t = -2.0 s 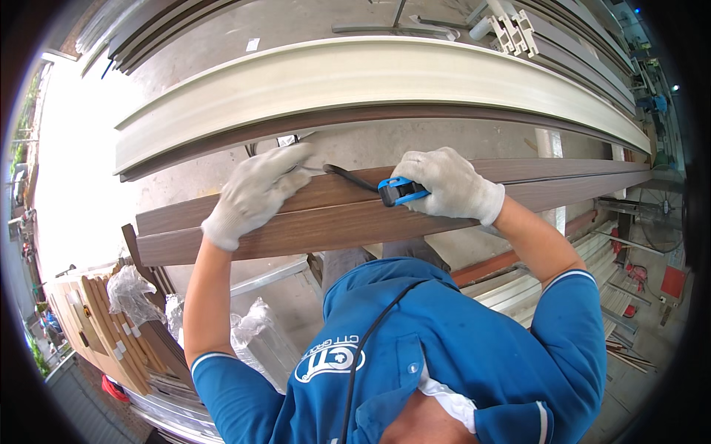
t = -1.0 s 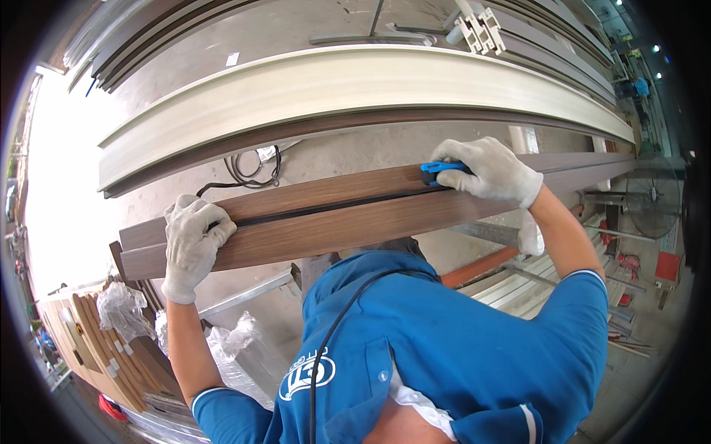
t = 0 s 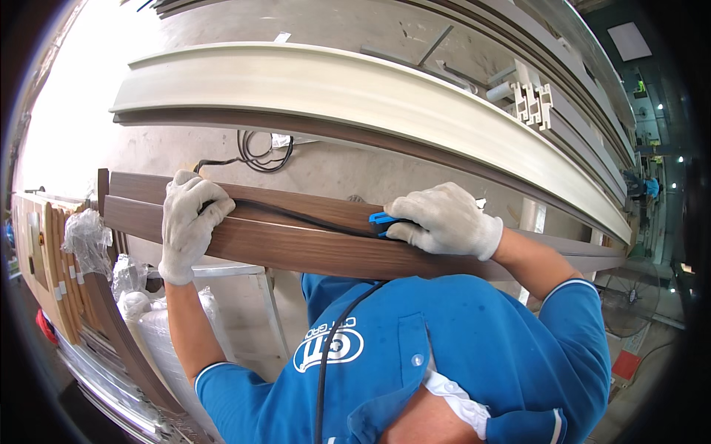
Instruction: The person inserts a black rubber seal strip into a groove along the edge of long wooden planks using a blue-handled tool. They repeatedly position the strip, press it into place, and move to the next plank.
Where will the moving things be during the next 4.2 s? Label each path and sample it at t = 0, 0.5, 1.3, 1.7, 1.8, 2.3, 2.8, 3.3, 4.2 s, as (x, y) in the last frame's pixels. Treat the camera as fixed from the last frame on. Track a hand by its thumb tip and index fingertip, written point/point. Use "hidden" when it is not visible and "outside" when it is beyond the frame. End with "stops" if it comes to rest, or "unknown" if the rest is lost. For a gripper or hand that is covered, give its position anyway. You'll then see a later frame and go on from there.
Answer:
blue-handled cutting tool: (387, 223) (277, 214) (310, 215) (315, 213) (315, 211) (318, 211) (313, 214) (318, 220) (310, 219)
black rubber seal strip: (298, 215) (231, 219) (155, 218) (162, 219) (166, 219) (166, 220) (186, 210) stops
left hand: (229, 205)/(221, 203) (209, 219)/(201, 205) (92, 216)/(91, 208) (93, 204)/(99, 203) (100, 201)/(105, 202) (102, 208)/(104, 206) (105, 181)/(114, 177) (101, 179)/(107, 193) (104, 176)/(113, 188)
right hand: (392, 234)/(394, 216) (284, 226)/(291, 204) (307, 227)/(313, 206) (312, 226)/(318, 203) (312, 227)/(318, 204) (312, 224)/(321, 203) (311, 226)/(319, 203) (313, 232)/(321, 214) (314, 231)/(309, 206)

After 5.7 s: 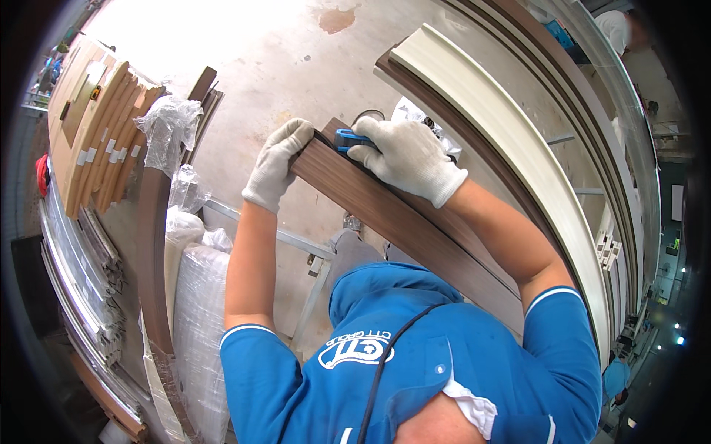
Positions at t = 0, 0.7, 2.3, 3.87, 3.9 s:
blue-handled cutting tool: (354, 141) (341, 139) (552, 325) (335, 219) (336, 213)
black rubber seal strip: (324, 140) (321, 145) (532, 269) (328, 179) (328, 176)
left hand: (308, 121)/(313, 130) (307, 135)/(312, 135) (505, 304)/(505, 285) (307, 188)/(302, 195) (307, 188)/(301, 195)
right hand: (354, 152)/(367, 141) (339, 147)/(351, 136) (547, 329)/(571, 304) (331, 232)/(347, 217) (331, 227)/(347, 211)

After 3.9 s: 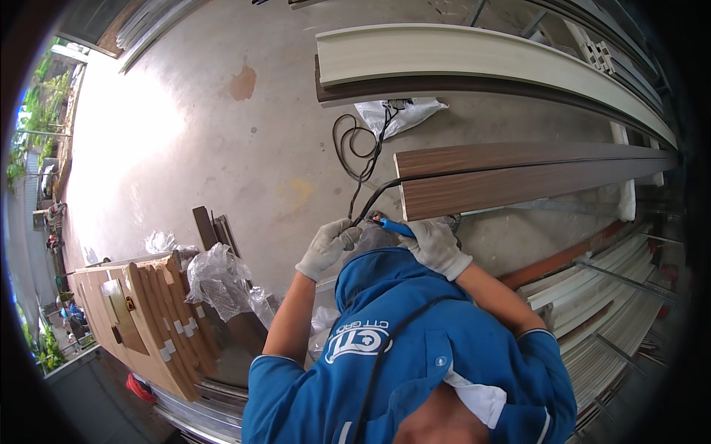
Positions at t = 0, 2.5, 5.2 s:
blue-handled cutting tool: (396, 228) (85, 51) hidden
black rubber seal strip: (364, 206) (197, 70) hidden
left hand: (358, 230)/(359, 238) (47, 270)/(42, 261) (538, 34)/(486, 33)

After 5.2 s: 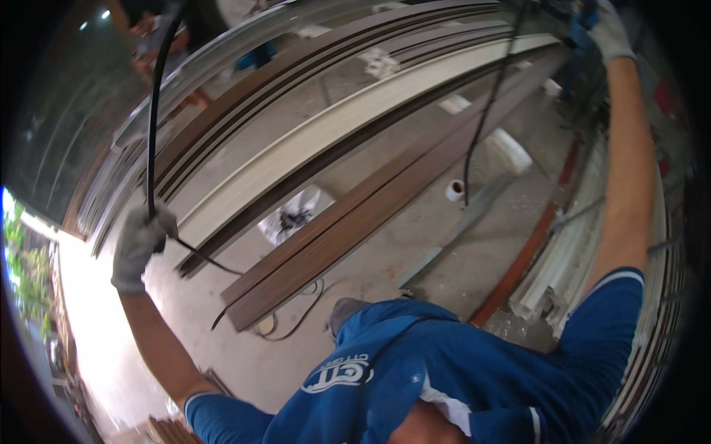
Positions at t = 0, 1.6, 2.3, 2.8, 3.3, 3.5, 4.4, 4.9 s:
blue-handled cutting tool: (584, 18) (584, 23) hidden hidden outside (494, 31) (540, 117) (531, 107)
black rubber seal strip: (153, 128) (503, 34) (501, 35) (518, 34) (486, 48) (461, 42) (456, 100) (456, 100)
long brown grooved plank: (394, 183) (394, 183) (394, 183) (394, 183) (394, 183) (394, 183) (394, 183) (509, 97)
left hand: (171, 210)/(168, 226) (493, 66)/(491, 66) (504, 81)/(495, 73) (524, 84)/(525, 87) (476, 86)/(472, 84) (477, 86)/(470, 82) (430, 121)/(424, 127) (373, 175)/(368, 179)

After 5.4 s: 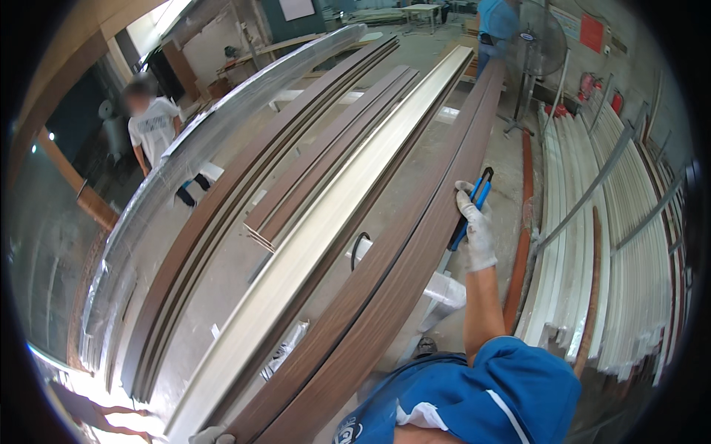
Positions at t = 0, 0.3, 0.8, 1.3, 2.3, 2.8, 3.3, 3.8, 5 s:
blue-handled cutting tool: (471, 208) (408, 190) (295, 195) (264, 195) (269, 155) (269, 153) (281, 126) (402, 153) (368, 139)
long brown grooved plank: (411, 239) (293, 236) (206, 236) (206, 221) (209, 205) (213, 196) (211, 183) (208, 211) (208, 211)
short brown grooved plank: (328, 153) (328, 153) (328, 153) (328, 153) (328, 153) (328, 153) (328, 153) (328, 153) (327, 130)
left hand: (232, 434)/(230, 432) (196, 416)/(200, 416) (172, 407)/(177, 407) (150, 390)/(154, 388) (148, 304)/(144, 317) (167, 323)/(150, 293) (172, 308)/(153, 276) (186, 290)/(161, 260) (276, 219)/(267, 175)
right hand: (461, 191)/(459, 185) (393, 170)/(391, 163) (276, 181)/(279, 182) (247, 187)/(250, 188) (254, 155)/(258, 155) (256, 153)/(262, 154) (267, 127)/(271, 128) (385, 142)/(389, 144) (359, 123)/(356, 129)

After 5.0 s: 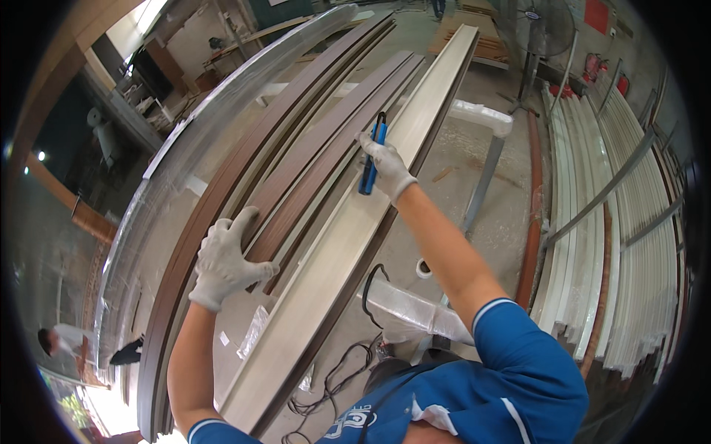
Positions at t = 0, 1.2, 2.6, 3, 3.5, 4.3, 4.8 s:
blue-handled cutting tool: (373, 153) (509, 220) (396, 351) (442, 269) (537, 171) (547, 194) (529, 124)
black rubber seal strip: (350, 361) (350, 361) (365, 343) (363, 296) (447, 318) (477, 224) (511, 141)
short brown grooved plank: (322, 150) (440, 255) (427, 280) stops
left hand: (271, 273)/(253, 218) (362, 337)/(352, 322) (368, 367)/(372, 350) (184, 352)/(176, 333) (347, 354)/(310, 328) (419, 262)/(417, 250) (510, 146)/(507, 137)
right hand: (362, 134)/(358, 140) (497, 205)/(493, 207) (398, 355)/(396, 337) (443, 293)/(428, 268) (529, 187)/(525, 164) (545, 211)/(543, 199) (531, 132)/(527, 124)

